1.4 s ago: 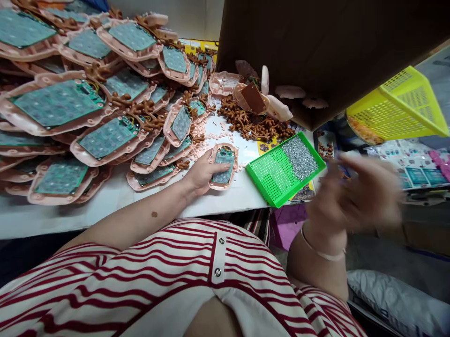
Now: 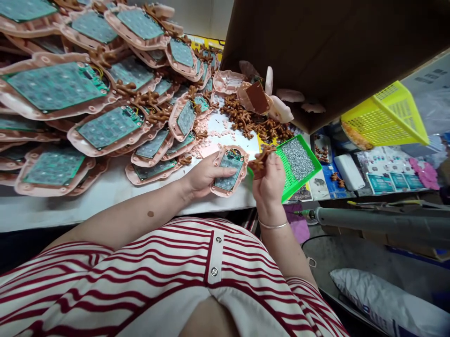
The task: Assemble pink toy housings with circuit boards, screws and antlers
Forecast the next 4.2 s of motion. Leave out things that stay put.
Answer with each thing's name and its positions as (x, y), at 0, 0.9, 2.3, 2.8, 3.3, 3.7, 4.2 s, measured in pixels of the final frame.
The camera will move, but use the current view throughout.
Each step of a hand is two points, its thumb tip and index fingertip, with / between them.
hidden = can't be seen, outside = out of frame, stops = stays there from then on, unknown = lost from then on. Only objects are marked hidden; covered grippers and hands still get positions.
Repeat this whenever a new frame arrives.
pink toy housing with fitted circuit board: (229, 171) (229, 185) (228, 190) (227, 191) (225, 190) (229, 191) (224, 199)
brown plastic antlers: (261, 162) (248, 163) (246, 172) (247, 171) (243, 169) (248, 167) (245, 179)
left hand: (240, 172)/(242, 159) (241, 189)/(243, 178) (241, 200)/(243, 189) (238, 196)/(242, 187) (236, 193)/(242, 185) (239, 198)/(245, 187) (238, 211)/(240, 195)
right hand: (271, 150)/(264, 153) (250, 163)/(246, 160) (248, 169)/(246, 172) (262, 162)/(247, 167) (251, 174)/(251, 176) (257, 175)/(254, 173) (243, 188)/(251, 176)

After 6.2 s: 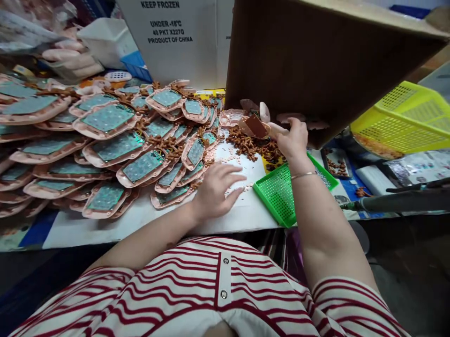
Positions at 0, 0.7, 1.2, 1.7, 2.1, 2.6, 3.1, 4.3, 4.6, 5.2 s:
pink toy housing shell: (280, 132) (257, 138) (219, 198) (198, 228) (192, 255) (204, 223) hidden (223, 251) (223, 250) (216, 253)
green and brown circuit board: hidden (244, 168) (243, 185) (241, 205) (240, 222) (235, 254) (236, 267) (239, 261) (240, 261) (236, 254)
left hand: (239, 187)/(243, 178) (226, 169)/(239, 180) (222, 181)/(238, 181) (186, 237)/(226, 211) (186, 273)/(221, 236) (205, 215)/(219, 203) unknown
right hand: (274, 133)/(281, 124) (257, 152)/(261, 153) (227, 220)/(227, 203) unknown

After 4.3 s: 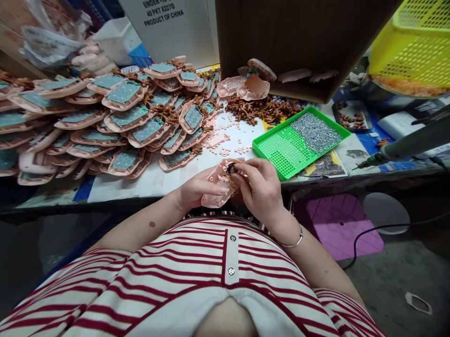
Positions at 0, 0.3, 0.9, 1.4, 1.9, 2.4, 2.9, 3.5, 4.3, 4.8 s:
pink toy housing shell: (219, 184) (221, 185) (217, 193) (210, 173) (213, 185) (218, 190) (218, 191) (218, 190) (221, 189) (222, 193)
green and brown circuit board: (238, 198) (238, 198) (233, 192) (230, 186) (243, 162) (232, 164) (232, 163) (236, 158) (245, 168) (234, 165)
left hand: (228, 190)/(242, 166) (228, 195)/(238, 177) (231, 182)/(234, 175) (222, 156)/(227, 156) (226, 171)/(228, 166) (236, 182)/(235, 170) (235, 181)/(235, 175) (231, 176)/(232, 177) (233, 180)/(234, 178) (233, 185)/(235, 181)
right hand: (236, 175)/(232, 166) (235, 176)/(231, 168) (223, 187)/(222, 168) (228, 178)/(231, 151) (241, 163)/(240, 145) (234, 156)/(237, 151) (239, 162)/(235, 158) (233, 149)/(235, 145) (244, 154)/(255, 164) (230, 152)/(244, 165)

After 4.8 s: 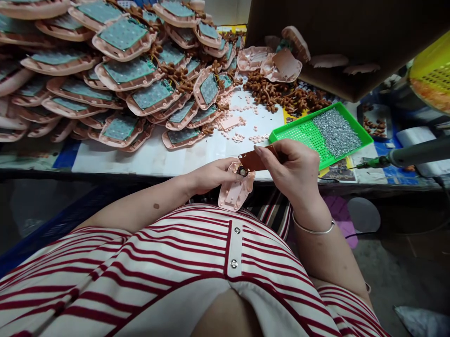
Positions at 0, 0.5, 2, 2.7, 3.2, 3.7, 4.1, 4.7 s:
pink toy housing shell: (236, 185) (235, 186) (236, 187) (235, 183) (234, 176) stops
green and brown circuit board: (257, 159) (269, 170) (266, 162) (260, 170) (237, 177) stops
left hand: (250, 179)/(250, 175) (251, 178)/(251, 182) (247, 180)/(249, 177) (240, 177)/(246, 171) (242, 166)/(247, 162) (238, 168)/(246, 160) (236, 169)/(243, 162) (240, 168)/(248, 159)
right hand: (258, 144)/(268, 160) (276, 157)/(283, 168) (265, 151)/(274, 159) (258, 169)/(253, 165) (240, 189)/(230, 189) (237, 189)/(232, 186) (225, 196)/(230, 185) (222, 190)/(237, 157)

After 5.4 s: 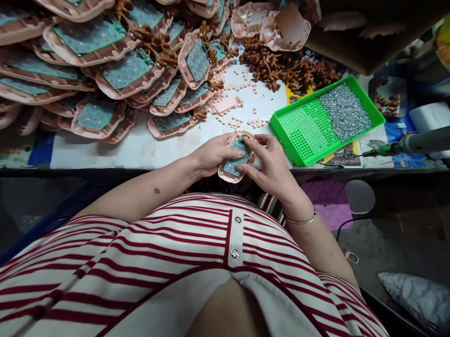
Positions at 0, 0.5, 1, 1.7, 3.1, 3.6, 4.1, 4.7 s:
pink toy housing shell: (236, 157) (236, 157) (266, 158) stops
green and brown circuit board: (236, 158) (236, 157) (266, 159) stops
dark grey electric screwdriver: (427, 143) (427, 143) outside outside hidden hidden (438, 54) outside
left hand: (249, 156)/(254, 141) (249, 157)/(255, 141) (279, 161)/(282, 150) (284, 153)/(281, 147) stops
right hand: (237, 167)/(242, 137) (234, 167)/(239, 138) outside (358, 97)/(368, 82) unknown

